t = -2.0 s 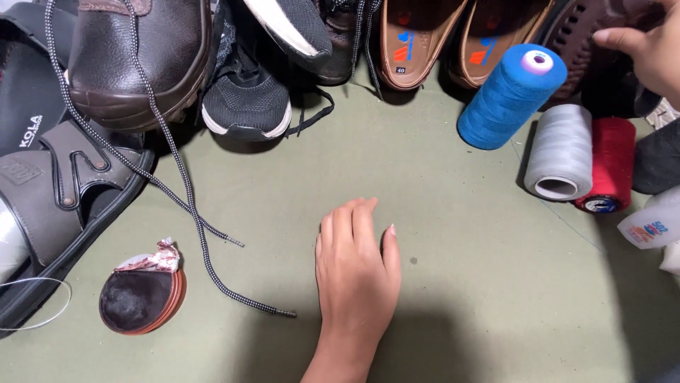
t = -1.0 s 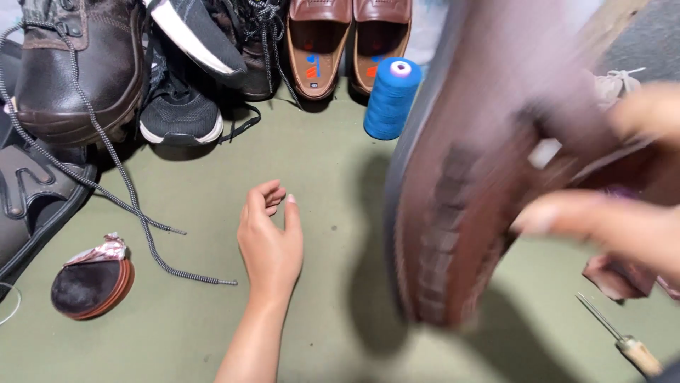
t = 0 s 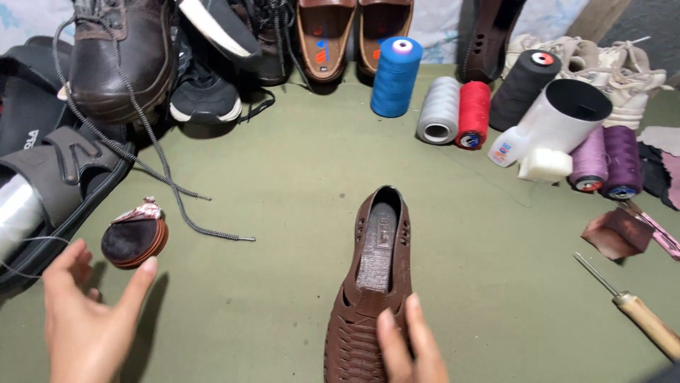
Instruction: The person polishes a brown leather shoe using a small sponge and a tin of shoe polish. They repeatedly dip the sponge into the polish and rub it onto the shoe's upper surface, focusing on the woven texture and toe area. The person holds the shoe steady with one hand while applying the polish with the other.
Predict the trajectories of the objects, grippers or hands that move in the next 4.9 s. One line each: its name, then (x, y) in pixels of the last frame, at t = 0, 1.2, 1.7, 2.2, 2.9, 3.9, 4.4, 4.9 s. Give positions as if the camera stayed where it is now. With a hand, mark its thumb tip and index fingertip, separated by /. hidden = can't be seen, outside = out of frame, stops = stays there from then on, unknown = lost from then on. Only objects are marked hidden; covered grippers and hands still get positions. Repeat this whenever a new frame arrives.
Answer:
brown woven leather shoe: (370, 298) (379, 230) stops
round shoe polish tin: (134, 237) (296, 259) (303, 255) (288, 260) (291, 260) (278, 251) (275, 282) (279, 285)
polish-stained small sponge: (617, 234) (617, 234) hidden hidden (421, 194) (400, 210) (394, 204) (320, 264)
left hand: (150, 267)/(78, 246) (324, 277)/(264, 232) (330, 272)/(271, 227) (321, 269)/(254, 230) (330, 269)/(257, 230) (260, 257)/(262, 239) (219, 250)/(301, 243) (232, 252)/(302, 248)
right hand: (396, 321)/(406, 291) (609, 245)/(609, 262) unknown

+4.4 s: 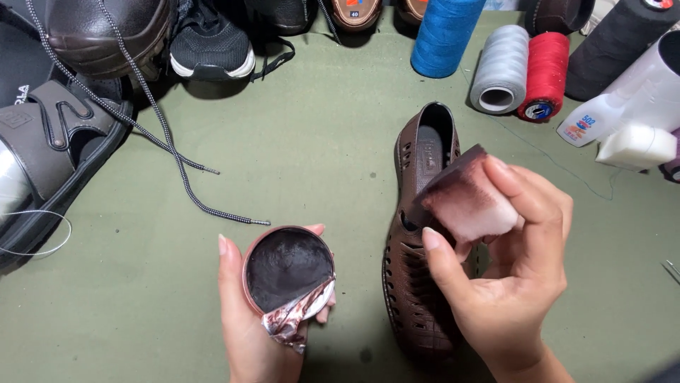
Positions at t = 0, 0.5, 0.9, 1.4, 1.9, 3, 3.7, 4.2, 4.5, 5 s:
round shoe polish tin: (289, 274) (295, 277) (303, 281) (314, 284) (328, 291) (309, 268) (326, 260) (314, 257) stops
polish-stained small sponge: (465, 200) (355, 298) (347, 278) (346, 285) (359, 291) (357, 258) (370, 256) (358, 252) stops
left hand: (222, 238)/(321, 231) (238, 240)/(322, 237) (265, 247)/(325, 233) (278, 254)/(333, 241) (304, 267)/(343, 244) (281, 261)/(318, 224) (315, 272)/(324, 217) (301, 267)/(313, 212) (303, 273)/(302, 248) (304, 284)/(293, 239)
right hand: (432, 232)/(496, 170) (347, 335)/(368, 263) (340, 307)/(372, 250) (342, 301)/(360, 270) (348, 293)/(358, 275) (364, 298)/(400, 240) (366, 281)/(404, 243) (393, 284)/(404, 224) (382, 284)/(406, 236) (403, 297)/(383, 244)

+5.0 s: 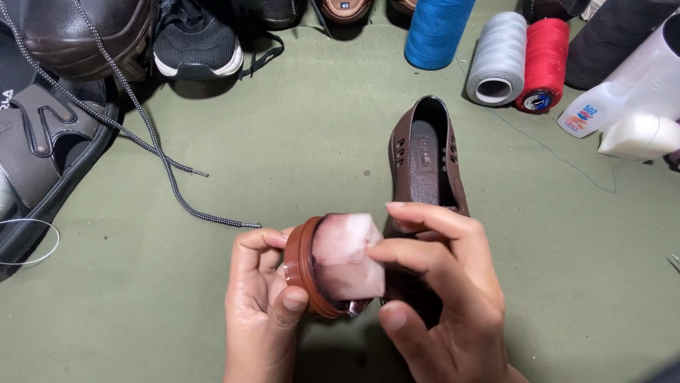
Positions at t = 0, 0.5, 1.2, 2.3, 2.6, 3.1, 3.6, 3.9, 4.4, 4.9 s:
brown woven leather shoe: (427, 183) (427, 183) (427, 183) (427, 183) (427, 183) (427, 183) (427, 183) (427, 183) (427, 183) (448, 339)
round shoe polish tin: (308, 267) (310, 272) (305, 270) (302, 264) (294, 261) (312, 262) (201, 259) (102, 257) (101, 281) (101, 281)
polish-stained small sponge: (347, 256) (346, 257) (346, 247) (324, 246) (315, 244) (339, 243) (548, 249) (587, 271) (565, 271) (555, 352)
left hand: (293, 293)/(284, 243) (304, 303)/(283, 231) (284, 298)/(280, 218) (279, 281)/(289, 218) (258, 276)/(283, 215) (274, 261)/(297, 216) (118, 245)/(215, 217) (37, 253)/(62, 248) outside/(384, 307) outside/(371, 327)
right hand: (396, 309)/(376, 249) (379, 355)/(360, 251) (387, 359)/(373, 236) (368, 377)/(337, 254) (361, 371)/(332, 257) (376, 285)/(364, 233) (602, 283)/(623, 238) (652, 301)/(621, 256) (625, 298)/(598, 251) (612, 380)/(600, 337)

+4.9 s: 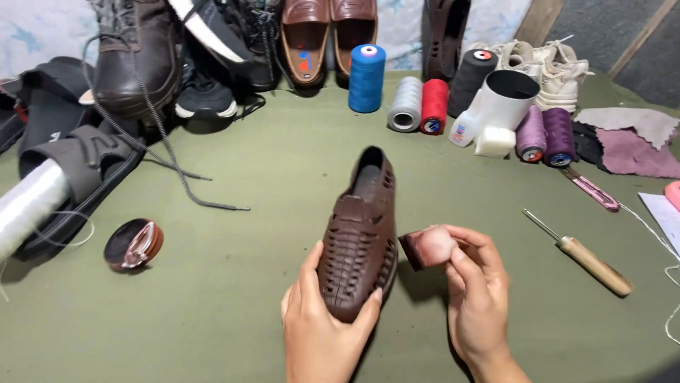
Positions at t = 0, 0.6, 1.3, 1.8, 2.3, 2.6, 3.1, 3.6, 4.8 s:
brown woven leather shoe: (359, 234) (356, 257) (357, 252) stops
polish-stained small sponge: (427, 247) (391, 281) (374, 319) (375, 310) (378, 310) (383, 308) (386, 298) (387, 296) (374, 309)
left hand: (377, 296)/(319, 245) (366, 345)/(318, 264) (360, 329)/(320, 260) (364, 334)/(321, 259) (371, 345)/(320, 260) (371, 347)/(319, 260) (370, 346)/(320, 259) (366, 342)/(320, 261) (365, 334)/(320, 260)
right hand: (454, 252)/(448, 233) (381, 302)/(397, 279) (359, 328)/(364, 307) (369, 322)/(375, 299) (375, 318)/(378, 298) (375, 315)/(383, 297) (377, 310)/(392, 272) (375, 308)/(391, 271) (360, 323)/(370, 281)

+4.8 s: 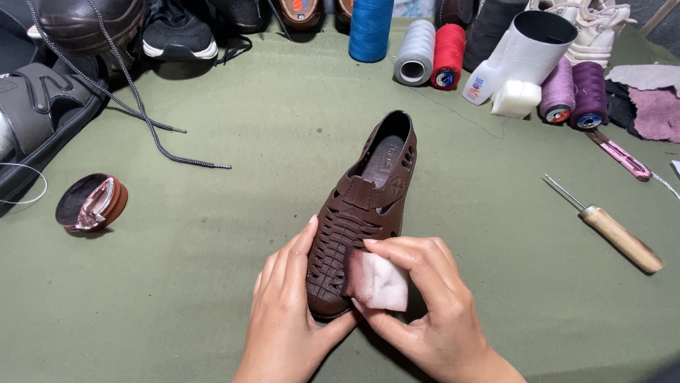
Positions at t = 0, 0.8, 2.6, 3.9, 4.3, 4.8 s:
brown woven leather shoe: (361, 215) (358, 215) (373, 186) stops
round shoe polish tin: (91, 202) (91, 202) (91, 202) (197, 236) (304, 270) (316, 274)
polish-stained small sponge: (375, 280) (387, 260) (408, 240) (433, 238) (397, 295) (368, 289)
right hand: (358, 295)/(372, 247) (372, 281)/(391, 231) (394, 255)/(410, 209) (417, 255)/(447, 210) (382, 325)/(438, 277) (357, 326)/(394, 258)

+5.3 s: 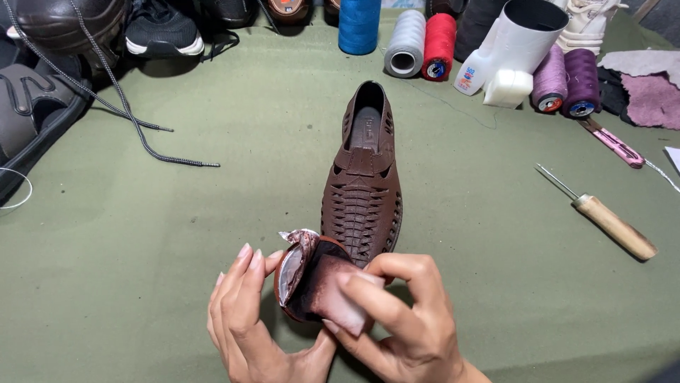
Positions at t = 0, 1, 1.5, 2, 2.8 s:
round shoe polish tin: (305, 276) (301, 276) (311, 281) stops
left hand: (324, 282)/(258, 265) (308, 290)/(249, 268) (329, 292)/(266, 279) (350, 286)/(285, 288) (341, 289)/(281, 282)
right hand: (332, 315)/(350, 277) (342, 324)/(348, 268) (345, 317)/(344, 291) (347, 305)/(364, 279) (345, 317)/(357, 282)

